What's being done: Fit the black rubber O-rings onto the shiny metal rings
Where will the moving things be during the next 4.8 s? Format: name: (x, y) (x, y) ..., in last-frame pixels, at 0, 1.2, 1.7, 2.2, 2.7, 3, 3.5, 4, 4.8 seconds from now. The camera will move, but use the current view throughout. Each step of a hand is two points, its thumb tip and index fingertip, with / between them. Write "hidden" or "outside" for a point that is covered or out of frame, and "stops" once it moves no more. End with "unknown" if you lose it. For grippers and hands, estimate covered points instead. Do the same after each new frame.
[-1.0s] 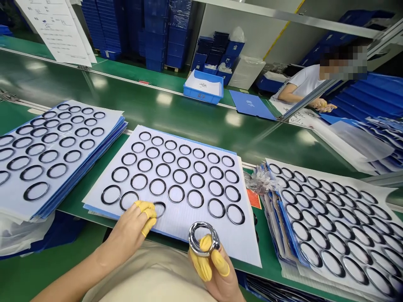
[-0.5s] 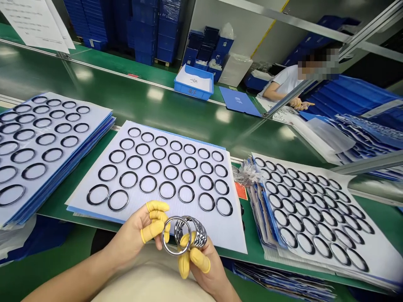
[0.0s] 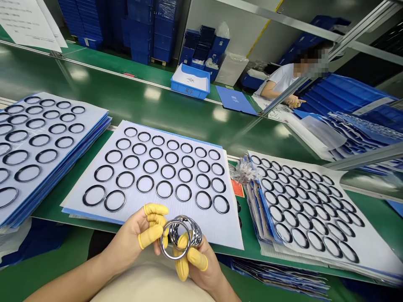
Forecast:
stack of shiny metal rings: (188, 232) (174, 236) (180, 231) (180, 234) (175, 233) (168, 234) (168, 234) (168, 242) (162, 254)
shiny dark metal ring: (115, 200) (108, 203) (157, 234) (164, 238) hidden hidden hidden hidden hidden
shiny dark metal ring: (94, 195) (94, 195) (94, 195) (94, 195) (94, 195) (91, 196) (133, 230) (153, 244) hidden
left hand: (163, 227)/(166, 215) (112, 213)/(115, 214) (149, 219)/(147, 232) (154, 221)/(150, 235) (129, 210)/(128, 201) (94, 206)/(96, 203) (122, 213)/(128, 202) (147, 219)/(153, 212) (160, 242)/(176, 221)
right hand: (191, 253)/(177, 249) (182, 249)/(172, 244) (181, 246)/(169, 249) (185, 253)/(164, 250) (182, 248)/(168, 248) (176, 247)/(166, 242) (170, 246)/(161, 249) (170, 267)/(154, 256) (143, 295)/(138, 287)

